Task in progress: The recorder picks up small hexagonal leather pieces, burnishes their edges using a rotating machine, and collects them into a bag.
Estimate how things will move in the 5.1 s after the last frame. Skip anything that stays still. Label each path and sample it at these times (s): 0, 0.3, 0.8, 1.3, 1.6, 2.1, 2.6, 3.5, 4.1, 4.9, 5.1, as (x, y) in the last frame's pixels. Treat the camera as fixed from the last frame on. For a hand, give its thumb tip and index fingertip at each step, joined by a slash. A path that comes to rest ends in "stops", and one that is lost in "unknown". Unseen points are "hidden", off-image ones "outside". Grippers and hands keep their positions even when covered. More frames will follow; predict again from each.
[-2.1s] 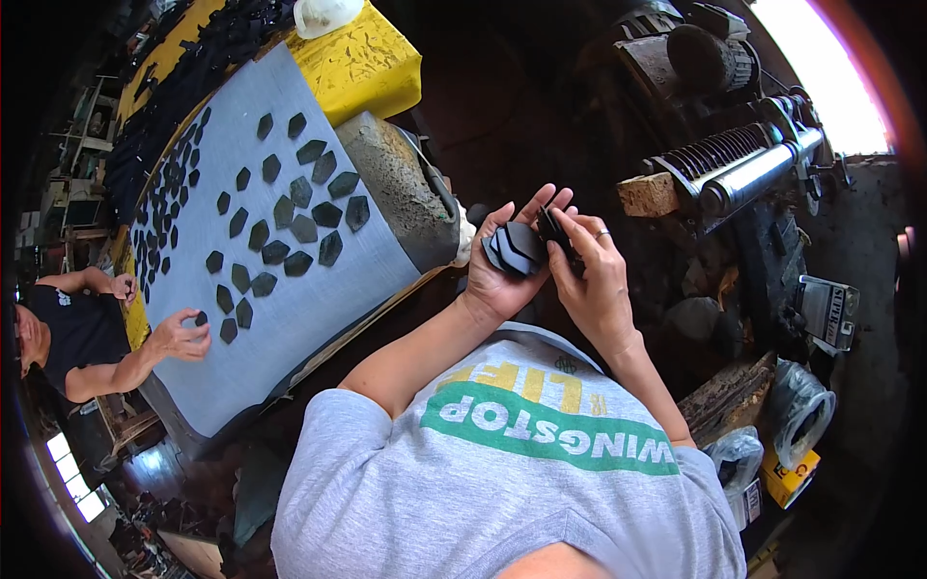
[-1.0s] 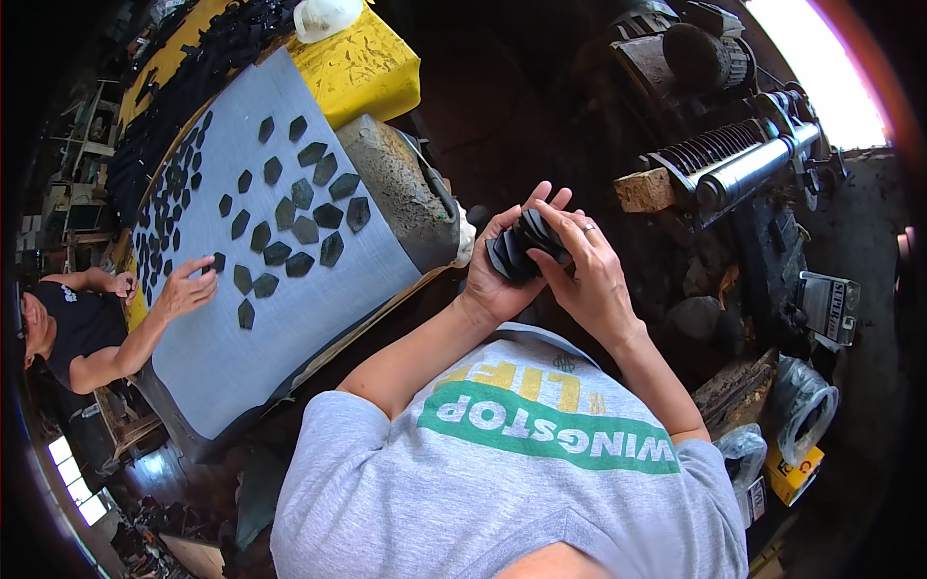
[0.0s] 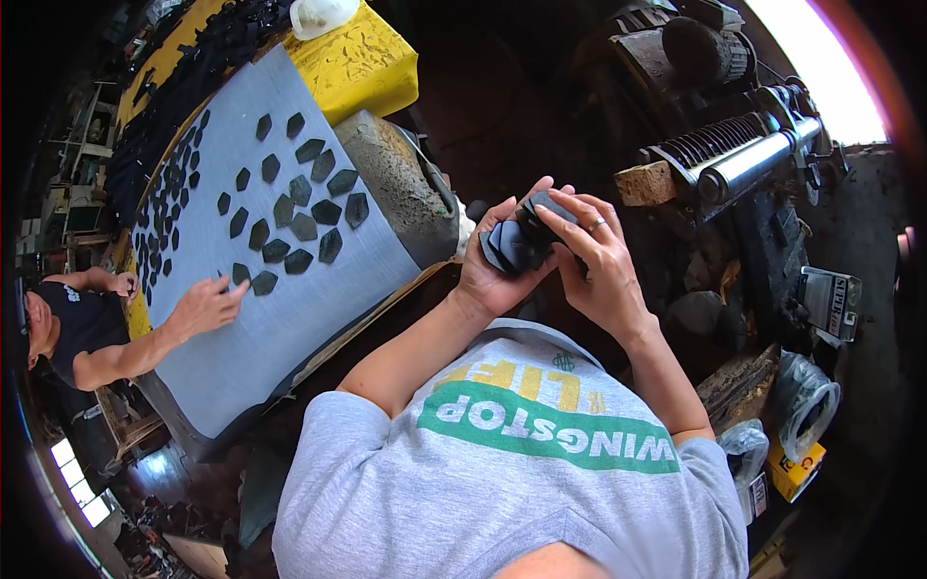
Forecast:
stack of black leather pieces: (519, 242) (518, 246) (521, 244) (515, 251) (517, 245) (521, 237) (523, 244) (509, 261) (522, 246) (500, 275) (491, 273)
left hand: (512, 200)/(550, 180) (513, 195)/(565, 186) (513, 197)/(559, 187) (514, 199)/(569, 197) (515, 191)/(576, 194) (507, 187)/(564, 183) (514, 192)/(566, 187) (502, 196)/(558, 202) (490, 187)/(562, 195) (521, 229)/(546, 214) (510, 207)/(563, 213)
right hand: (564, 251)/(547, 211) (541, 274)/(520, 241) (571, 226)/(568, 210) (569, 266)/(545, 243) (555, 294)/(533, 270) (561, 264)/(560, 251) (552, 239)/(550, 218) (524, 255)/(496, 234) (596, 243)/(583, 234) (519, 279)/(504, 269) (519, 271)/(511, 267)

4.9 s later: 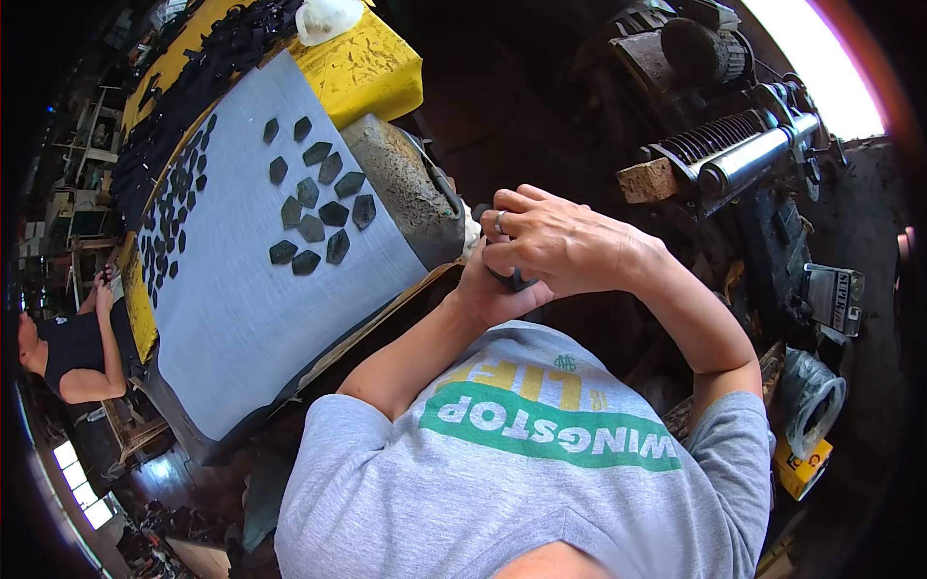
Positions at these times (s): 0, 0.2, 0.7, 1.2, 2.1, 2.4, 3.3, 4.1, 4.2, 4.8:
stack of black leather pieces: (507, 272) (498, 271) (480, 254) (544, 225) (523, 214) (500, 209) (514, 242) (533, 275) (534, 285) (525, 243)
left hand: (527, 226)/(551, 212) (515, 205)/(568, 211) (490, 186)/(551, 187) (485, 188)/(551, 192) (503, 200)/(521, 179) (474, 204)/(483, 170) (521, 216)/(528, 199) (535, 263)/(536, 222) (540, 271)/(548, 247) (540, 235)/(544, 207)
right hand: (526, 276)/(511, 266) (525, 268)/(517, 264) (485, 257)/(476, 223) (549, 212)/(533, 171) (528, 234)/(539, 174) (506, 223)/(520, 155) (519, 275)/(487, 180) (529, 302)/(502, 252) (536, 312)/(503, 250) (555, 259)/(565, 231)

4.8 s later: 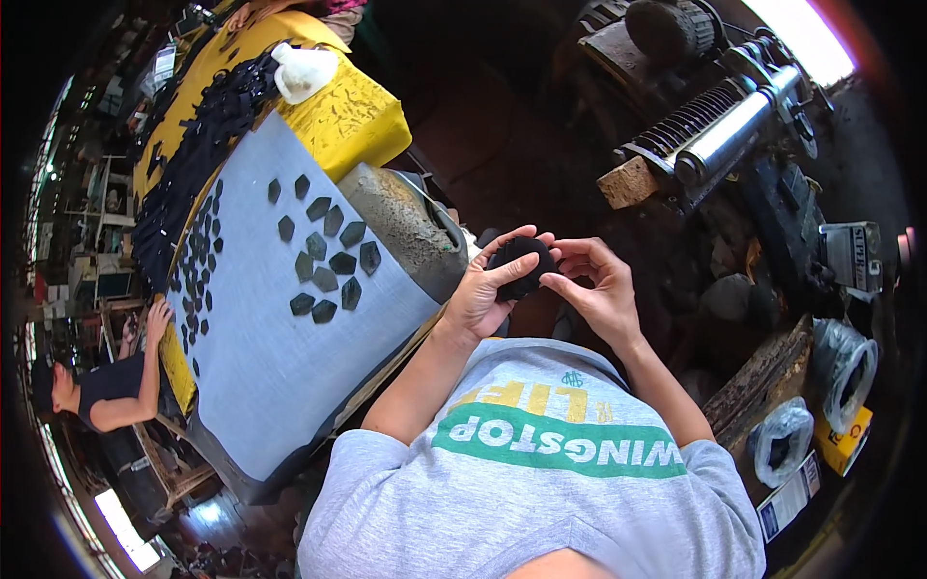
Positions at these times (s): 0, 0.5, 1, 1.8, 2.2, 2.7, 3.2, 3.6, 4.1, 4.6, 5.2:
stack of black leather pieces: (519, 268) (522, 253) (521, 175) (613, 117) (605, 96) (617, 100) (635, 107) (694, 157) (601, 87) (609, 99) (467, 84)
black polygonal leather piece: hidden hidden (709, 207) (662, 144) (644, 124) (670, 118) (704, 111) (739, 171) (707, 193) (665, 131) (489, 34)
left hand: (529, 257)/(532, 229) (528, 239)/(530, 226) (535, 137)/(536, 150) (642, 157)/(663, 121) (631, 137)/(647, 113) unknown
right hand: (550, 278)/(555, 249) (557, 257)/(560, 248) (731, 235)/(730, 219) (730, 194)/(726, 186) (738, 205)/(738, 195) (737, 170)/(751, 156) (753, 158)/(750, 152) (767, 190)/(759, 186) (735, 202)/(729, 209) (727, 199)/(723, 204) (687, 238)/(686, 246)

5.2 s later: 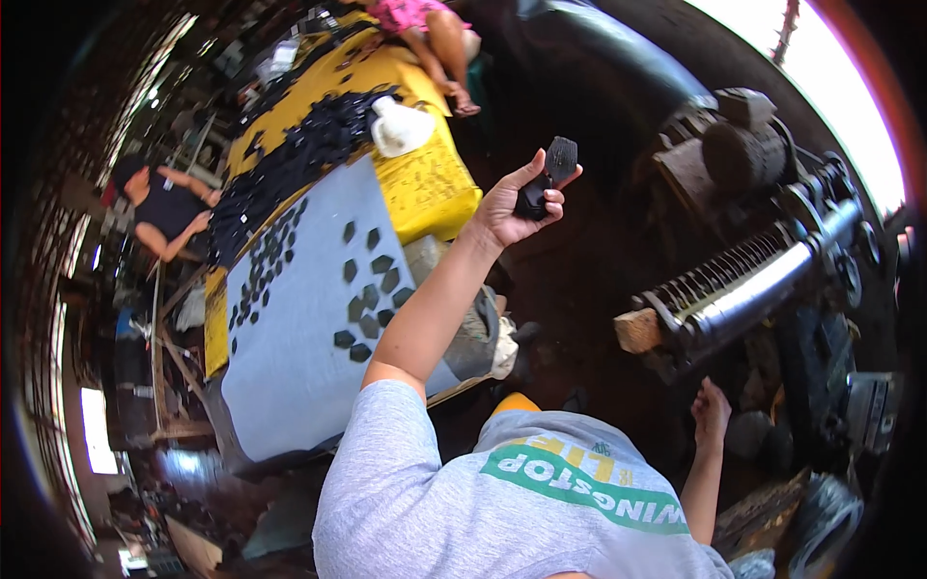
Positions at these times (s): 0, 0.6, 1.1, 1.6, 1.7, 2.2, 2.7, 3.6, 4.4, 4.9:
stack of black leather pieces: (533, 200) (329, 234) (322, 225) (314, 216) (326, 216) (456, 263) (584, 293) (652, 257) (579, 257) (626, 313)
black polygonal leather piece: (561, 156) (324, 208) (318, 217) (311, 218) stops
black polygonal leather piece: hidden hidden hidden hidden hidden hidden (704, 350) (685, 292) (621, 279) (684, 354)
left hand: (536, 150)/(565, 160) (317, 213)/(326, 215) (315, 217)/(316, 221) (310, 195)/(320, 197) (322, 200)/(336, 194) (462, 247)/(486, 229) (598, 255)/(623, 252) (668, 297)/(697, 277) (599, 282)/(627, 249) (648, 356)/(692, 320)
right hand: (709, 379)/(706, 385) (640, 409)/(638, 411) (611, 428)/(609, 430) (575, 394)/(574, 397) (540, 360)/(547, 367) (482, 279)/(498, 254) (724, 376)/(735, 365) (739, 373)/(747, 371) (651, 360)/(681, 345) (679, 388)/(716, 376)

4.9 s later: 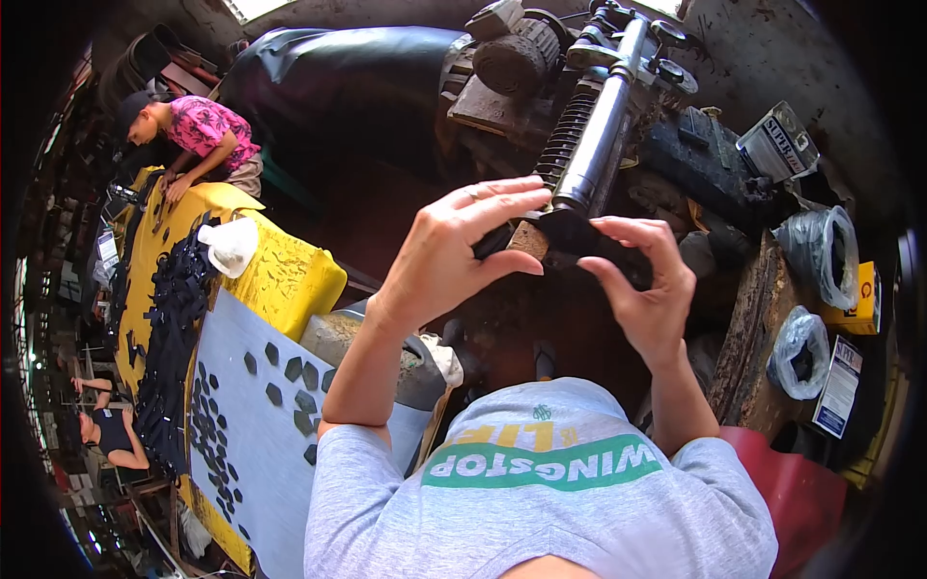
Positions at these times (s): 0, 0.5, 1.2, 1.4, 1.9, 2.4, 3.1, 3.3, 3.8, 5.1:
stack of black leather pieces: (491, 242) (463, 181) (466, 175) (391, 214) (276, 365) (227, 418) (231, 418) (236, 391) (354, 317) (495, 184)
black polygonal leather piece: (568, 232) (608, 212) (517, 176) (413, 157) (246, 339) (225, 403) stops
left hand: (540, 258)/(548, 199) (493, 185)/(500, 159) (503, 189)/(506, 169) (403, 173)/(417, 170) (248, 345)/(263, 342) (231, 400)/(232, 403) (212, 402)/(219, 404) (219, 379)/(227, 366) (346, 301)/(347, 267) (528, 204)/(538, 175)
right hand: (591, 261)/(610, 224) (616, 226)/(629, 193) (661, 233)/(666, 219) (648, 258)/(651, 251) (588, 329)/(587, 326) (580, 331)/(578, 329) (560, 323)/(560, 328) (484, 324)/(489, 322) (377, 308)/(383, 286) (640, 209)/(638, 202)

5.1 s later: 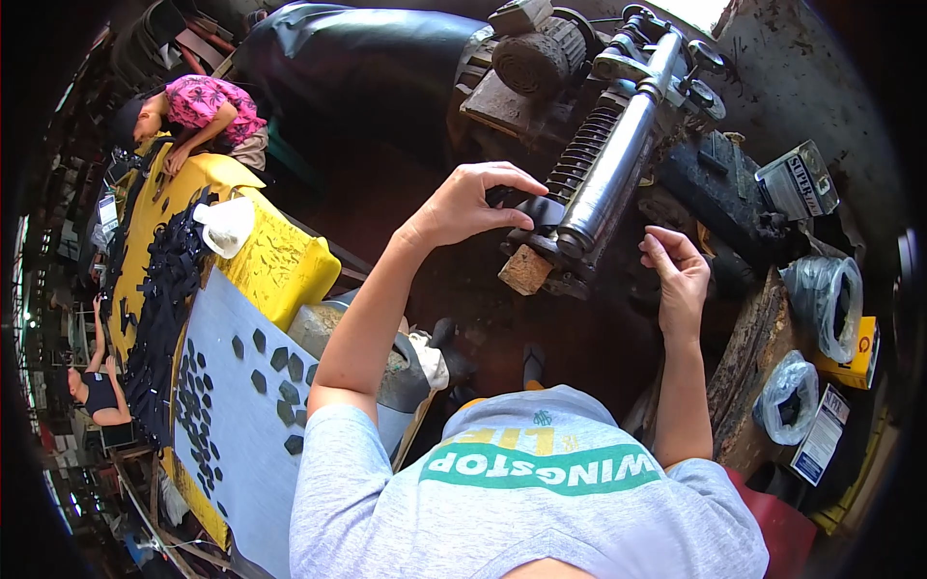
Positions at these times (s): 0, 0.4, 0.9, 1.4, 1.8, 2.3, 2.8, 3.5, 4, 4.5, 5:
stack of black leather pieces: (500, 197) (497, 202) (429, 236) (487, 287) (520, 274) (452, 187) (488, 194) (307, 268) (220, 349) hidden hidden
black polygonal leather piece: (542, 211) (543, 209) (466, 172) (529, 214) (580, 222) (622, 243) (546, 210) (298, 210) (209, 337) (199, 321) (206, 325)
left hand: (533, 222)/(547, 192) (529, 224)/(546, 195) (432, 179)/(467, 177) (499, 221)/(545, 226) (543, 223)/(560, 223) (502, 178)/(502, 163) (527, 220)/(540, 191) (287, 231)/(304, 228) (198, 335)/(205, 338) (197, 327)/(200, 330) (202, 334)/(205, 339)
right hand: (650, 239)/(648, 231) (662, 241)/(662, 234) (607, 263)/(613, 258) (554, 265)/(548, 269) (617, 263)/(617, 271) (652, 257)/(659, 250) (653, 252)/(661, 248) (614, 313)/(611, 306) (592, 339)/(586, 340) (593, 370)/(591, 373) (585, 367)/(585, 369)

